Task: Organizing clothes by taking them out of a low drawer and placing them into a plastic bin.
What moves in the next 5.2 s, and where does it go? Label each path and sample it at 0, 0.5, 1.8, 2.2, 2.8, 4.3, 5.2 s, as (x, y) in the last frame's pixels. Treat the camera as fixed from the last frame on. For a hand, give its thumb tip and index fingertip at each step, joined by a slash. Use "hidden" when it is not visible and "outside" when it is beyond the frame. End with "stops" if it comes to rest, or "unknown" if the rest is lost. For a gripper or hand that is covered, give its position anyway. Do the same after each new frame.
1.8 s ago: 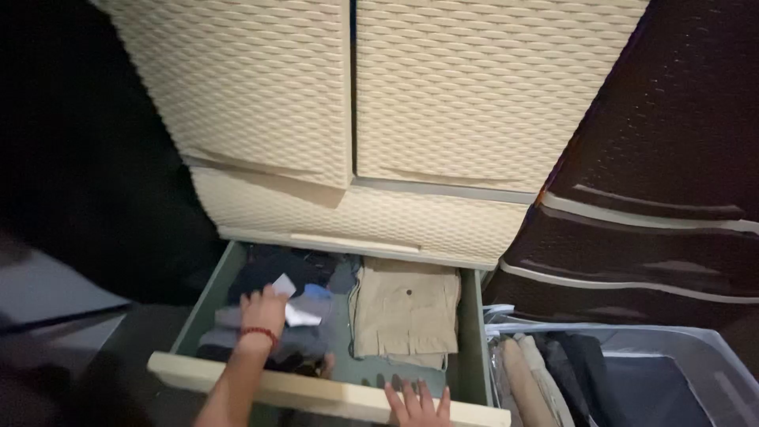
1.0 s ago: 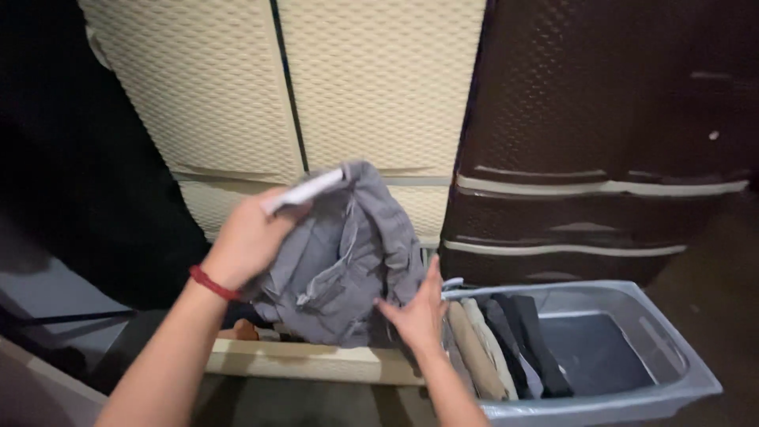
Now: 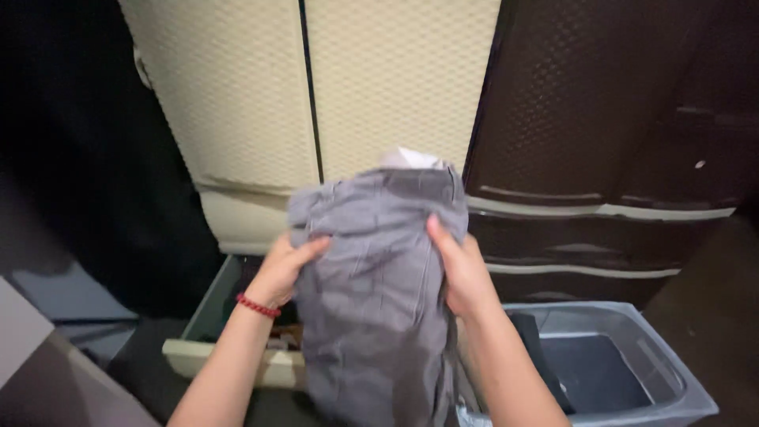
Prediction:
gray cargo pants: (377, 285) (320, 336) (396, 367) (412, 359) (418, 340) (378, 372) (370, 367)
left hand: (326, 243)/(335, 220) (347, 289)/(355, 267) (369, 410)/(356, 401) (372, 399)/(369, 393) (333, 361)/(341, 331) (366, 375)/(355, 363) (407, 372)/(418, 345)
right hand: (434, 224)/(422, 218) (376, 313)/(369, 295) (497, 365)/(524, 355) (529, 334)/(525, 319) (565, 221)/(554, 215) (406, 336)/(414, 312) (463, 355)/(474, 352)

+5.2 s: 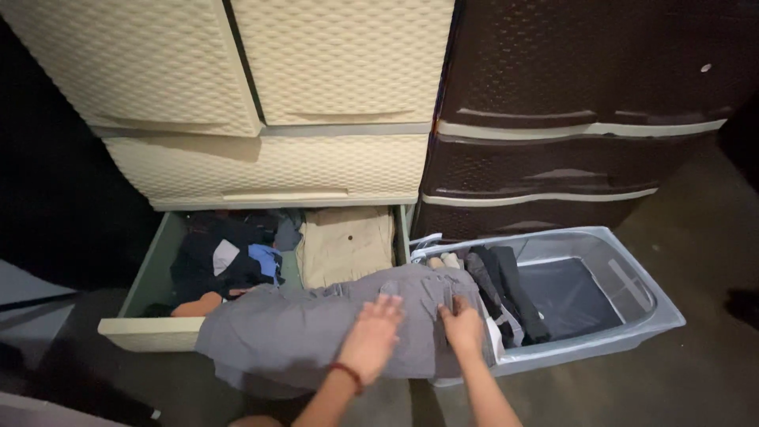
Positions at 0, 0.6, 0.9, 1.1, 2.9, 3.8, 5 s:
gray cargo pants: (344, 329) (337, 326) (338, 327) (338, 328) (362, 311) (332, 338) (337, 348)
left hand: (384, 330)/(393, 301) (420, 314)/(426, 300) (424, 319)/(428, 304) (423, 320)/(431, 311) (441, 315)/(438, 313) (429, 310)/(422, 306) (412, 340)/(402, 322)
right hand: (442, 304)/(454, 299) (442, 315)/(441, 314) (438, 318)/(439, 314) (440, 319)/(440, 318) (435, 326)/(435, 317) (438, 323)/(442, 322) (415, 357)/(418, 333)

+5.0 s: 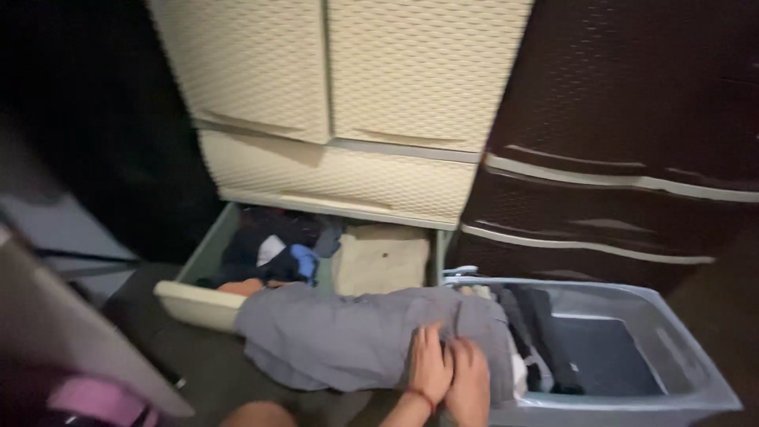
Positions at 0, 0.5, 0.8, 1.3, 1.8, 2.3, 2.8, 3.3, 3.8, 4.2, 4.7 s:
left hand: (446, 344)/(439, 326) (352, 357)/(351, 345) (342, 336)/(330, 324) (317, 350)/(329, 344) (299, 339)/(306, 330) (293, 309)/(302, 308) (294, 330)/(297, 330) (283, 320)/(294, 319) (278, 322)/(283, 318) (282, 340)/(272, 332) (272, 343)/(263, 342)
right hand: (447, 362)/(453, 338) (415, 378)/(400, 340) (381, 388)/(381, 370) (366, 379)/(375, 376) (388, 374)/(385, 368) (386, 378)/(389, 377) (394, 398)/(397, 395) (484, 412)/(495, 382) (501, 410)/(500, 368) (509, 398)/(494, 371) (513, 392)/(504, 359)

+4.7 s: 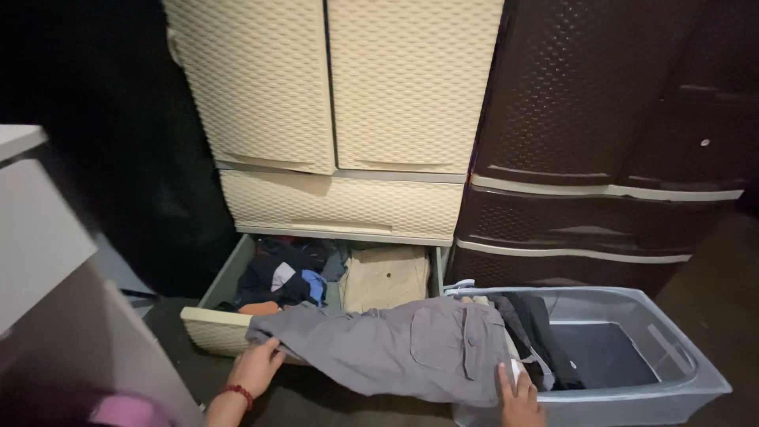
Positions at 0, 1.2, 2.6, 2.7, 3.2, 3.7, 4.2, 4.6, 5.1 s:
gray cargo pants: (382, 348) (395, 340) (400, 343) (398, 343) (403, 350) (358, 232) (388, 142) (392, 332) (389, 341)
left hand: (282, 355)/(274, 356) (266, 348)/(284, 333) (301, 343)/(284, 355) (300, 346)/(286, 355) (294, 362)/(291, 367) (318, 231)/(307, 215) (331, 141)/(326, 113) (350, 328)/(357, 335) (355, 343)/(346, 340)
right hand: (512, 394)/(501, 362) (528, 383)/(515, 370) (388, 361)/(380, 343) (390, 365)/(372, 343) (362, 373)/(360, 350) (371, 213)/(371, 217) (441, 143)/(437, 127) (436, 345)/(444, 351) (427, 362)/(427, 353)

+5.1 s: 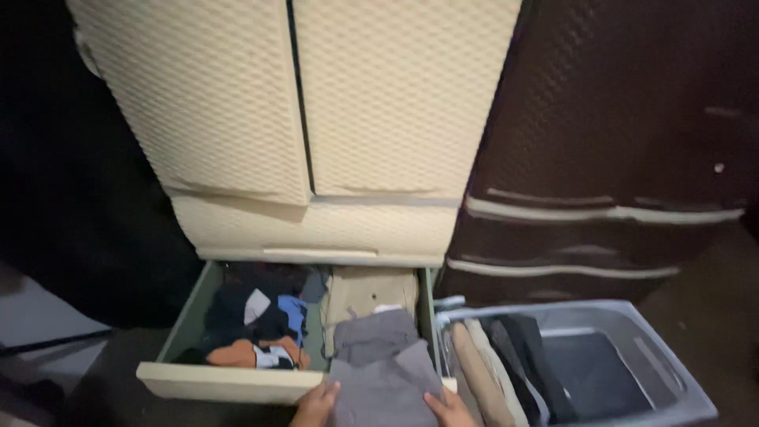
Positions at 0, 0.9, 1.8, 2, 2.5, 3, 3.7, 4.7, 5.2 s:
gray cargo pants: (382, 370) (387, 380) (373, 386) (374, 403) (376, 399) (383, 398) (375, 354) (437, 369) (436, 370)
left hand: (346, 380)/(335, 372) (349, 398)/(331, 403) (323, 392)/(319, 399) (315, 399)/(314, 392) unknown
right hand: (423, 391)/(422, 376) (449, 426)/(450, 395) outside/(427, 409) outside/(424, 397) outside/(431, 406) (440, 422)/(434, 416) (419, 364)/(420, 351) (489, 355)/(490, 353) (481, 362)/(488, 353)

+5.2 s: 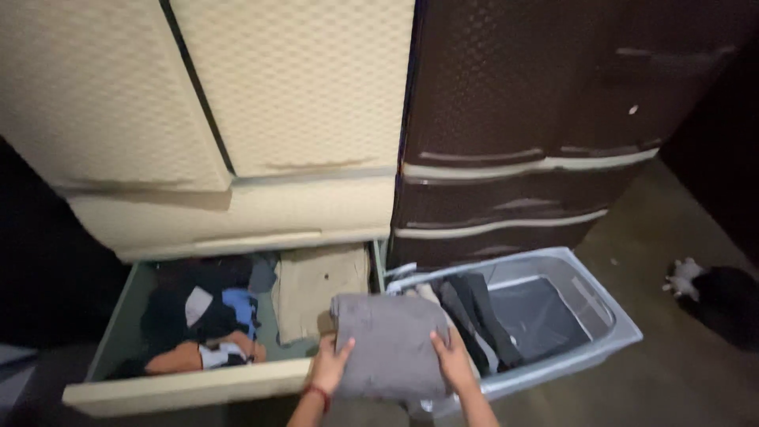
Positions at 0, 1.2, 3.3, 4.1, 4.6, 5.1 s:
gray cargo pants: (391, 346) (393, 345) (512, 359) (519, 342) (494, 324) (500, 330)
left hand: (352, 340)/(336, 339) (358, 306)/(361, 315) (480, 370)/(480, 329) (496, 363)/(497, 347) (461, 375)/(450, 358) (487, 330)/(458, 312)
right hand: (432, 332)/(439, 322) (377, 386)/(372, 351) (584, 404)/(573, 398) (591, 341)/(578, 334) (493, 326)/(497, 317) (532, 333)/(530, 336)

